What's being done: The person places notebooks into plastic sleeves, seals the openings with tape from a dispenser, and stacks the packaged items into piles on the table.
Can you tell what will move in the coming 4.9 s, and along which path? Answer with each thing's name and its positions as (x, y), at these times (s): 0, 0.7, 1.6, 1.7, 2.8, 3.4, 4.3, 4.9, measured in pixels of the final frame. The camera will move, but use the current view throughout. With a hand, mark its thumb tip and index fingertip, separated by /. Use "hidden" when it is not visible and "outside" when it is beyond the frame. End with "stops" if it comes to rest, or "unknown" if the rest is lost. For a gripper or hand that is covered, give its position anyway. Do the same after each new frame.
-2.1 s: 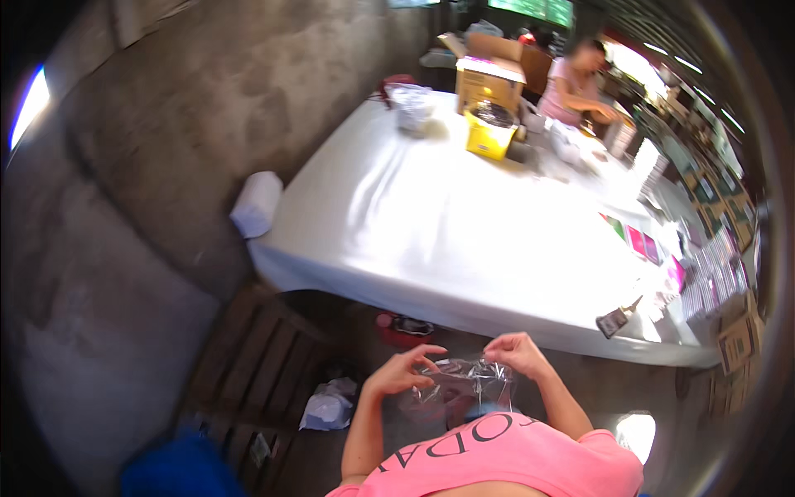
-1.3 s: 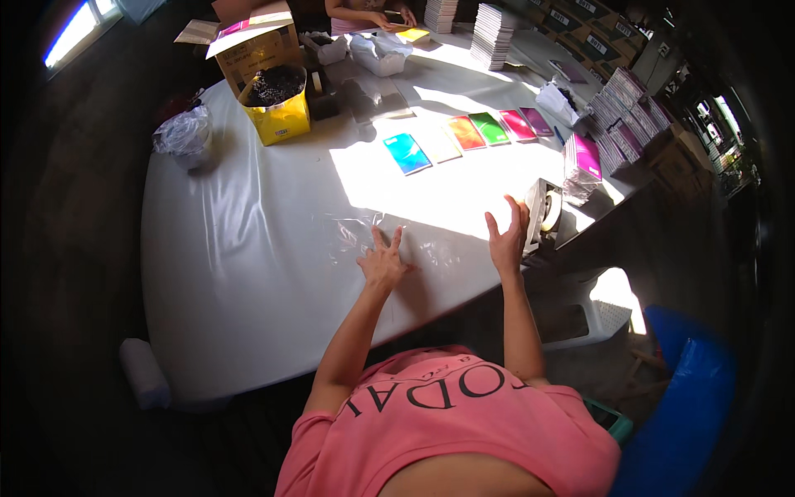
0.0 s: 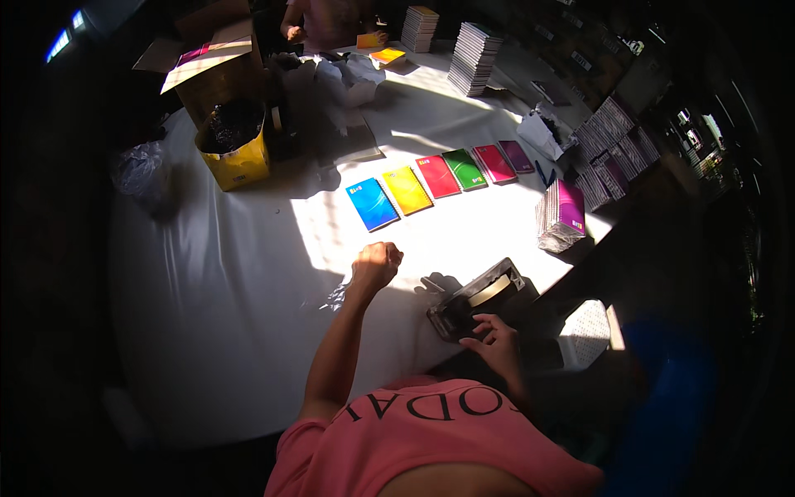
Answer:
yellow spiral notebook: (406, 190) (406, 190) (336, 232) (337, 241) (354, 262) stops
red spiral notebook: (437, 175) (433, 179) (426, 206) (394, 213) (387, 257) hidden hidden hidden
green spiral notebook: (465, 169) (465, 169) (465, 169) (465, 169) (442, 179) (325, 194) (363, 257) (363, 257)
green spiral notebook: hidden hidden (467, 165) (467, 165) (462, 179) (389, 221) (370, 272) hidden
pink spiral notebook: (494, 163) (494, 163) (494, 163) (494, 163) (494, 163) (494, 163) (469, 181) (393, 221)
pink spiral notebook: hidden hidden hidden hidden hidden hidden (451, 188) (364, 229)
left hand: (399, 257)/(395, 254) (364, 217)/(346, 210) (329, 228)/(333, 218) (326, 231)/(329, 228) (406, 215)/(383, 184) (321, 186)/(326, 187) (452, 185)/(436, 194) (357, 234)/(345, 224)
right hand: (467, 332)/(478, 314) (433, 195)/(447, 174) (415, 209)/(418, 183) (390, 206)/(396, 189) (449, 182)/(462, 172) (395, 212)/(392, 207) (462, 188)/(470, 176) (385, 224)/(385, 218)

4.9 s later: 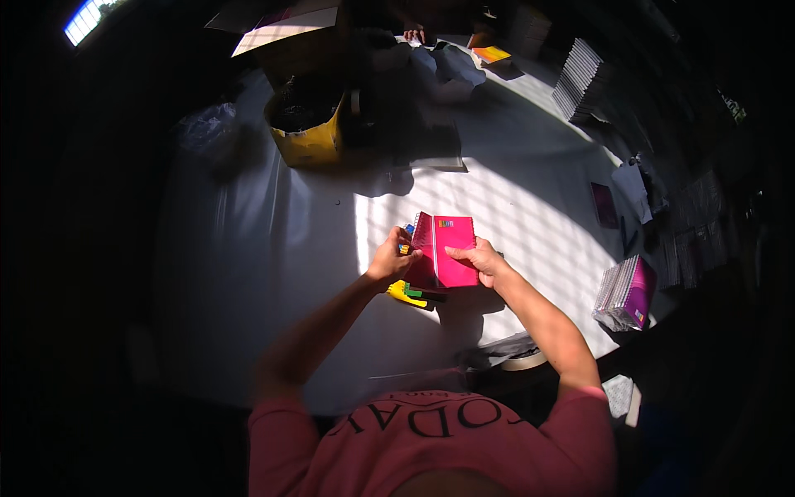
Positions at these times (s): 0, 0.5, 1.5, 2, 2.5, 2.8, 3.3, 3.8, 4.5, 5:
pink spiral notebook: (456, 251) (472, 246) (425, 254) (425, 254) (425, 254) (425, 254) hidden hidden hidden hidden
purple spiral notebook: (604, 205) (604, 205) (599, 205) (498, 208) (437, 236) (447, 271) (436, 242) hidden hidden hidden
purple spiral notebook: hidden hidden hidden (477, 228) (435, 283) (425, 284) hidden hidden hidden hidden
stack of spiral notebooks: hidden hidden hidden hidden hidden hidden (427, 259) (396, 261) (399, 258) (354, 268)
left hand: (416, 249)/(407, 236) (411, 250)/(402, 238) (403, 276)/(355, 242) (405, 260)/(375, 239) (418, 267)/(387, 239) (418, 265)/(385, 237) (430, 265)/(417, 243) (396, 290)/(363, 229) (401, 284)/(378, 245) (344, 264)/(327, 248)
right hand: (448, 250)/(450, 240) (474, 242)/(473, 235) (590, 212)/(603, 216) (504, 215)/(500, 206) (460, 241)/(442, 234) (453, 263)/(442, 261) (433, 267)/(438, 254) (406, 282)/(412, 235) (402, 276)/(400, 256) (424, 264)/(425, 217)

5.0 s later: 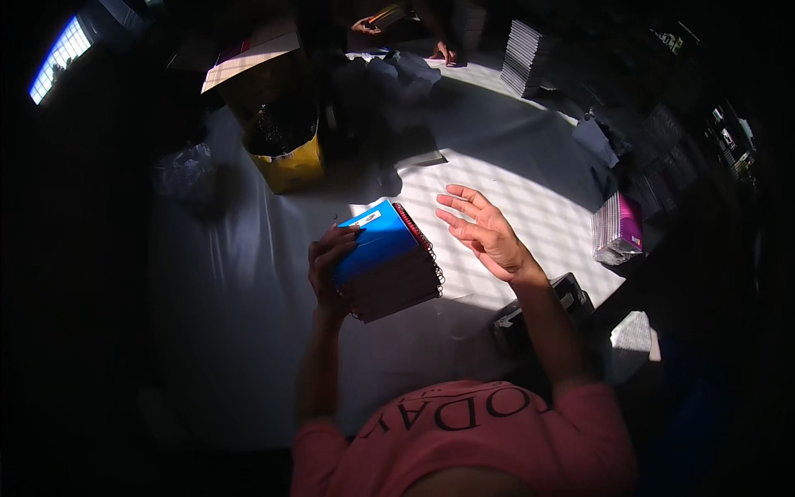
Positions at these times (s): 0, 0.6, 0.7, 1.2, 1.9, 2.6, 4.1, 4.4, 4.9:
clear plastic sleeve: hidden hidden hidden (427, 345) (403, 350) (395, 354) (424, 335) (401, 328) (390, 345)
stack of spiral notebooks: (385, 261) (460, 363) (460, 365) (467, 355) (441, 341) (440, 346) (424, 333) (408, 339) (390, 341)
left hand: (373, 261)/(355, 248) (448, 401)/(411, 344) (456, 403)/(421, 346) (403, 359)/(375, 342) (392, 360)/(362, 307) (394, 365)/(362, 305) (443, 370)/(409, 291) (384, 288)/(369, 268) (390, 365)/(389, 340)
right hand: (449, 239)/(435, 200) (488, 352)/(468, 344) (484, 354)/(466, 346) (460, 369)/(462, 346) (440, 351)/(438, 330) (438, 354)/(436, 335) (420, 329)/(447, 288) (404, 336)/(430, 294) (393, 334)/(417, 297)

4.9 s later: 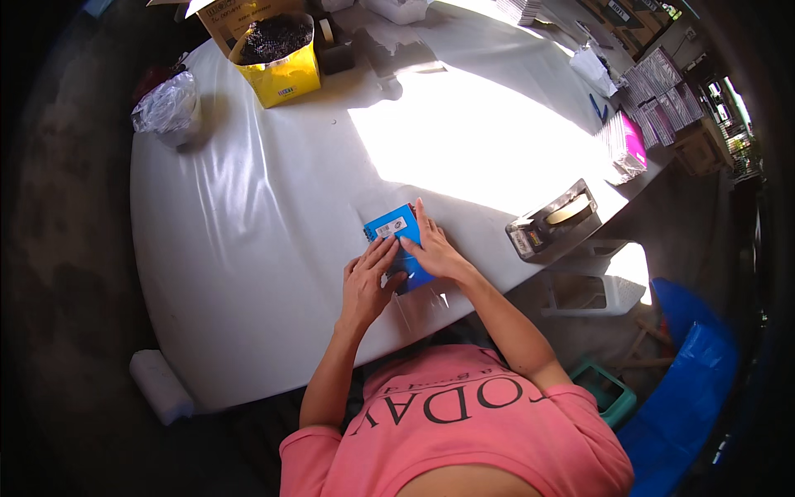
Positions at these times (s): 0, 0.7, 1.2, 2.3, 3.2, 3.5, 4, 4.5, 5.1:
clear plastic sleeve: (400, 252) (405, 245) (417, 246) (413, 249) (410, 249) (410, 249) (409, 249) (404, 249) (401, 243)
left hand: (402, 275)/(401, 243) (412, 264)/(430, 224) (411, 269)/(415, 227) (434, 272)/(404, 219) (402, 262)/(393, 227) (401, 262)/(392, 227) (402, 261)/(392, 225) (403, 260)/(392, 225) (406, 256)/(348, 225)
right hand: (402, 241)/(425, 201) (423, 268)/(416, 222) (402, 204)/(395, 194) (423, 251)/(407, 242) (529, 238)/(544, 240) (550, 252)/(550, 250) (553, 268)/(549, 264) (412, 253)/(414, 202) (409, 259)/(419, 215)

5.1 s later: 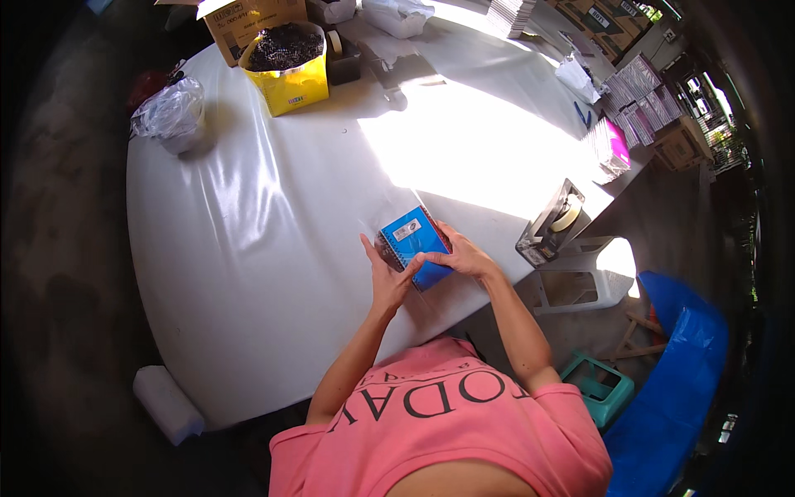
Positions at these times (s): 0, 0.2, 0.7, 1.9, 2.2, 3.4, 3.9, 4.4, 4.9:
left hand: (424, 257)/(363, 231) (427, 268)/(359, 237) (405, 258)/(378, 221) (428, 277)/(403, 225) (412, 264)/(383, 213) (439, 286)/(419, 230) (418, 252)/(413, 240) (413, 265)/(409, 237) (409, 262)/(405, 229)
right hand: (424, 260)/(428, 220) (424, 267)/(433, 211) (429, 240)/(431, 196) (432, 250)/(429, 246) (426, 253)/(423, 251) (423, 253)/(409, 250) (414, 253)/(382, 212) (530, 269)/(550, 259) (555, 250)/(545, 250)

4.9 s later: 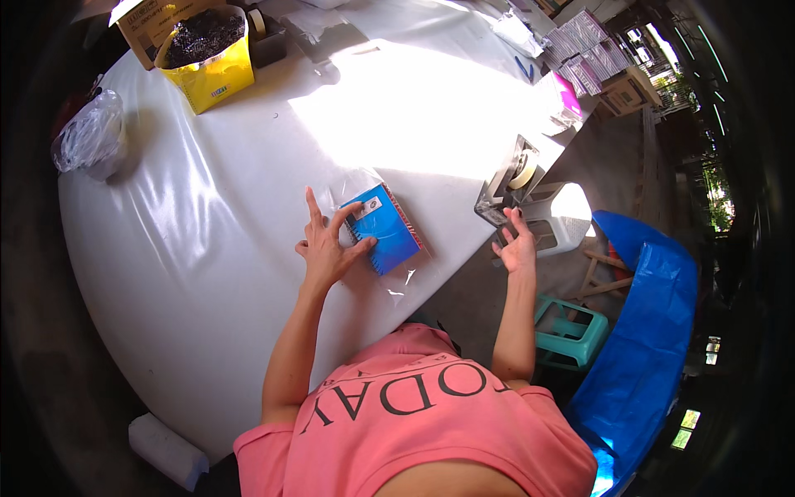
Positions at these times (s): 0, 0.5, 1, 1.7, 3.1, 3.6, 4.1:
clear plastic sleeve: (379, 232) (379, 233) (380, 231) (385, 243) (392, 239) (396, 237) (399, 236)
stack of spiral notebooks: (381, 229) (380, 230) (382, 228) (383, 237) (392, 239) (396, 238) (399, 233)
left hand: (370, 244)/(359, 210) (373, 245)/(359, 208) (375, 244)/(353, 202) (412, 283)/(320, 227) (370, 277)/(387, 242) (382, 304)/(415, 263) (395, 288)/(396, 235)
right hand: (518, 209)/(507, 209) (382, 235)/(371, 187) (394, 226)/(419, 160) (412, 266)/(404, 204) (412, 265)/(417, 221) (416, 261)/(395, 239) (442, 252)/(445, 218)

